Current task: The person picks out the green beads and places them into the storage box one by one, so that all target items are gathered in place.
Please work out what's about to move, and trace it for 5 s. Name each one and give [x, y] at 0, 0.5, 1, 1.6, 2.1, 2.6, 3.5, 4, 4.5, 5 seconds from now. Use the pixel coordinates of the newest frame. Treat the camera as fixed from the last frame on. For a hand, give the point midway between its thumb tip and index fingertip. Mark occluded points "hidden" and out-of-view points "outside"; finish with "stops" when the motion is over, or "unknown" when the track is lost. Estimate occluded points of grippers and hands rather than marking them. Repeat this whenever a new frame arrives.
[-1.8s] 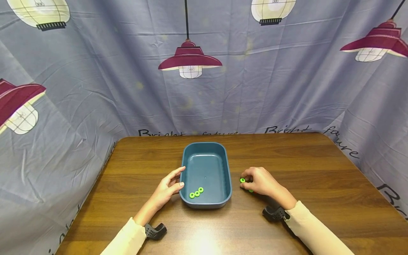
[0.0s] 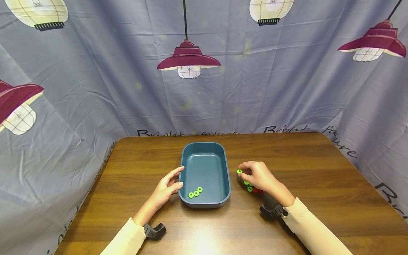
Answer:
green ring bead: [240, 171] [226, 165] [206, 173] [199, 179] [201, 182] [202, 184] stops
right hand: [243, 173] [230, 166] [210, 175] [202, 181] [205, 185] [207, 186] [209, 189] [208, 189] stops

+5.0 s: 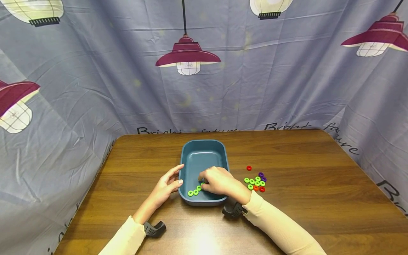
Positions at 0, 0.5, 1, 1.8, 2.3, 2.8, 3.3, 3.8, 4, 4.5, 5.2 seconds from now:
green ring bead: [247, 180] [247, 180] [247, 180] [247, 180] [246, 180] [246, 180] [244, 174] [227, 162] [218, 164] [206, 171] [198, 175]
right hand: [205, 186] [202, 183] [217, 169] [249, 178] [250, 182] [250, 182] [248, 176] [230, 164] [221, 165] [209, 173] [201, 178]

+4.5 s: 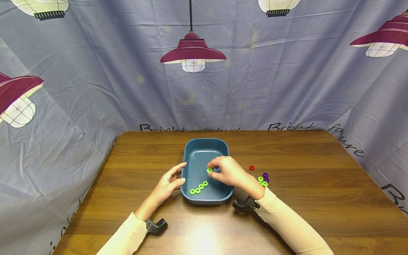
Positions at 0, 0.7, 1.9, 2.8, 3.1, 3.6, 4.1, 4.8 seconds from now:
green ring bead: [209, 170] [200, 174] [205, 179] [204, 183] stops
right hand: [212, 172] [204, 177] [212, 181] [211, 184] [207, 182] [208, 172] [232, 167] [246, 173]

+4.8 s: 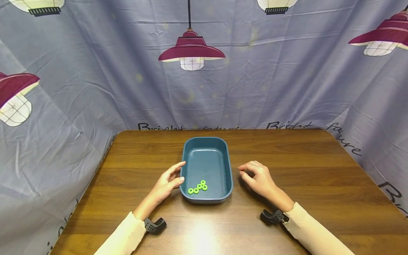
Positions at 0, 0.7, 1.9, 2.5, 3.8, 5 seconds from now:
right hand: [244, 172] [244, 173] [261, 175] [270, 176] [266, 181] [260, 178]

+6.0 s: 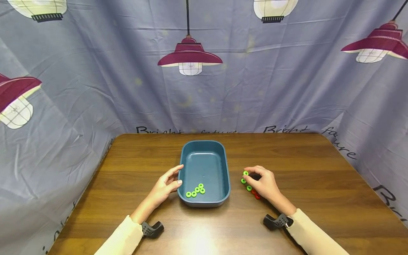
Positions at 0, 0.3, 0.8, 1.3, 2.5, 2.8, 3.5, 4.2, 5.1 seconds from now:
green ring bead: [245, 173] [242, 167] [232, 164] [210, 168] [205, 178] [205, 181] stops
right hand: [249, 174] [246, 167] [234, 166] [212, 169] [211, 182] [214, 183] [213, 184] [213, 166] [253, 170]

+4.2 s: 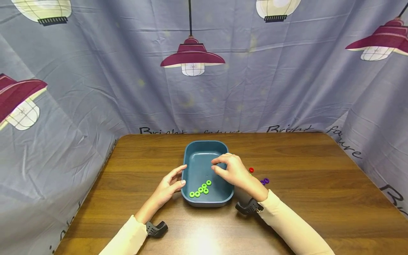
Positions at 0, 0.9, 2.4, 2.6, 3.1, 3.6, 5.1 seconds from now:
green ring bead: [249, 175] [249, 175] [242, 164] [236, 162] [214, 166] [206, 175] [209, 187]
right hand: [216, 166] [256, 170] [246, 166] [240, 163] [217, 168] [210, 178] [213, 177]

